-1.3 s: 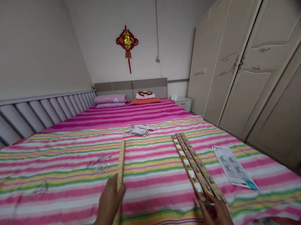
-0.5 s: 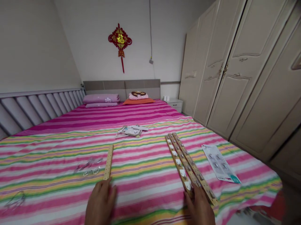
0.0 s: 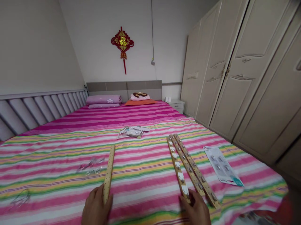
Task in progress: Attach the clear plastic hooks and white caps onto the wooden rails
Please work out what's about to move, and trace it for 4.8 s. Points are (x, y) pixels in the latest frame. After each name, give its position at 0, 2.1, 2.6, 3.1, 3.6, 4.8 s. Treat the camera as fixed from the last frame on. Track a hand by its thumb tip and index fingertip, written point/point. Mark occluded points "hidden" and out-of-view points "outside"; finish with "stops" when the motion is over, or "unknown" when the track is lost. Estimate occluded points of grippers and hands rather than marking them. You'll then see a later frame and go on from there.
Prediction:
light perforated wooden rail: (108, 178) (107, 184) stops
wooden rail for white hooks: (179, 170) (149, 180) stops
white adhesive hook 1: (185, 190) (148, 185) (148, 185) (148, 185) (148, 185) (154, 206)
white adhesive hook 2: (181, 176) (150, 188) stops
white adhesive hook 3: (178, 165) (147, 172) stops
white adhesive hook 4: (175, 156) (146, 163) stops
white adhesive hook 5: (173, 149) (145, 155) stops
white adhesive hook 6: (170, 143) hidden hidden hidden (144, 149) (144, 149)
left hand: (109, 192)/(105, 185) (119, 176)/(121, 174) (91, 180)/(92, 177) (73, 177)/(72, 177) (67, 172)/(67, 169) (156, 224)/(155, 199)
right hand: (182, 193)/(185, 190) (141, 144)/(141, 145) (92, 186)/(94, 186) (101, 170)/(103, 171) (159, 178)/(161, 182) (153, 201)/(156, 204)

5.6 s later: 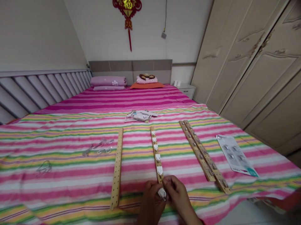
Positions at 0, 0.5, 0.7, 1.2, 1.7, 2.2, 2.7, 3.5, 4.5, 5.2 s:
white adhesive hook 1: (162, 193) (158, 188) (156, 185) (152, 180) (151, 176) (148, 172) (149, 168) hidden hidden hidden
white adhesive hook 2: (160, 170) (158, 169) (165, 158) (153, 166) (151, 166) (149, 162) (148, 158) (143, 156) (141, 152) (141, 150)
white adhesive hook 3: (158, 157) (158, 157) (158, 157) (158, 157) (158, 157) (157, 157) (160, 149) (146, 160) (144, 157) (144, 156)
white adhesive hook 4: (156, 147) (156, 147) (156, 147) (156, 147) (156, 147) (156, 147) (156, 147) (155, 147) (146, 159) (146, 160)
left hand: (164, 199)/(166, 187) (157, 178)/(159, 182) (157, 177)/(159, 178) (154, 169)/(157, 171) (154, 168)/(155, 170) (152, 165)/(152, 165) (150, 162)/(150, 161) (147, 158)/(147, 157) (146, 154)/(148, 153) (144, 153)/(143, 150)
right hand: (162, 179)/(164, 184) (160, 172)/(161, 177) (165, 162)/(166, 167) (155, 172)/(151, 175) (155, 170)/(152, 174) (157, 161)/(159, 163) (159, 153)/(160, 157) (155, 155)/(154, 154) (146, 162)/(143, 162) (155, 136)/(156, 136)

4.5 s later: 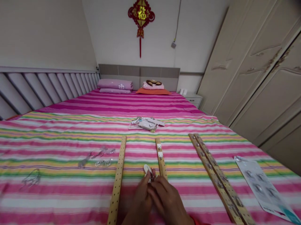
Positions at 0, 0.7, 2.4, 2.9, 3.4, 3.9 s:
white adhesive hook 2: (147, 169) (146, 166) (145, 178) hidden hidden hidden
white adhesive hook 6: (159, 146) (159, 146) (143, 135) hidden hidden hidden
left hand: (153, 173)/(155, 172) (150, 171)/(149, 166) (148, 184)/(149, 185) (83, 180)/(88, 169) (79, 182)/(87, 165) (78, 180)/(66, 163)
right hand: (154, 187)/(149, 186) (163, 150)/(164, 150) (144, 138)/(146, 140) (104, 173)/(100, 177) (103, 181)/(100, 183) (89, 183)/(87, 182)

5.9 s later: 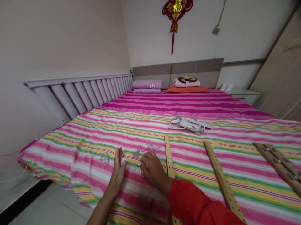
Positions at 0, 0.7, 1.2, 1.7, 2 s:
left hand: (123, 160)/(117, 148) (110, 165)/(115, 150) (123, 165)/(120, 150) (116, 160)/(114, 150) (128, 165)/(125, 157)
right hand: (144, 163)/(140, 164) (129, 173)/(127, 171) (127, 174)/(129, 177) (135, 163)/(135, 165) (138, 164)/(138, 166)

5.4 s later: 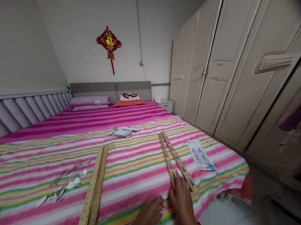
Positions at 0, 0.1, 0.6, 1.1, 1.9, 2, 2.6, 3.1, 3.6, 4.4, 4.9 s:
wooden rail for clear hooks: (167, 161) (168, 161) (157, 163) (129, 175) (127, 173) stops
clear plastic hook 1: hidden hidden (159, 185) (130, 201) (129, 196) (129, 196) (128, 193) (134, 187) (136, 174) (137, 164) (137, 160)
clear plastic hook 2: hidden hidden (157, 169) (129, 182) (128, 182) (128, 182) (128, 182) (128, 182) hidden hidden (115, 171)
left hand: (161, 196)/(162, 197) (171, 188)/(175, 191) (161, 187)/(165, 188) unknown
right hand: (174, 186)/(174, 171) (173, 184)/(175, 173) (159, 189)/(165, 175) (132, 212)/(135, 191) (130, 193)/(128, 197) (130, 193)/(128, 196) (125, 196)/(125, 193) (133, 180)/(133, 180) (130, 167)/(132, 169) (127, 161)/(131, 158) (130, 152)/(134, 156)

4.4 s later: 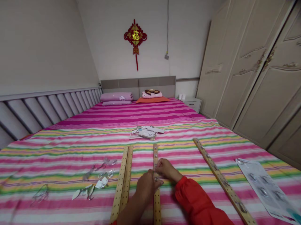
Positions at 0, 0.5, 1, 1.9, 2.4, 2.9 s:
clear plastic hook 1: (168, 178) (167, 171) (165, 159) hidden hidden hidden
clear plastic hook 2: hidden (144, 181) (151, 191) hidden hidden hidden
left hand: (160, 182)/(155, 179) (148, 165)/(145, 174) (154, 174)/(155, 182) (113, 149)/(113, 150) (156, 156)/(155, 158) (152, 151)/(154, 155)
right hand: (154, 169)/(159, 166) (159, 160)/(163, 164) (156, 154)/(159, 156) (121, 159)/(119, 158) (155, 146)/(160, 149) unknown

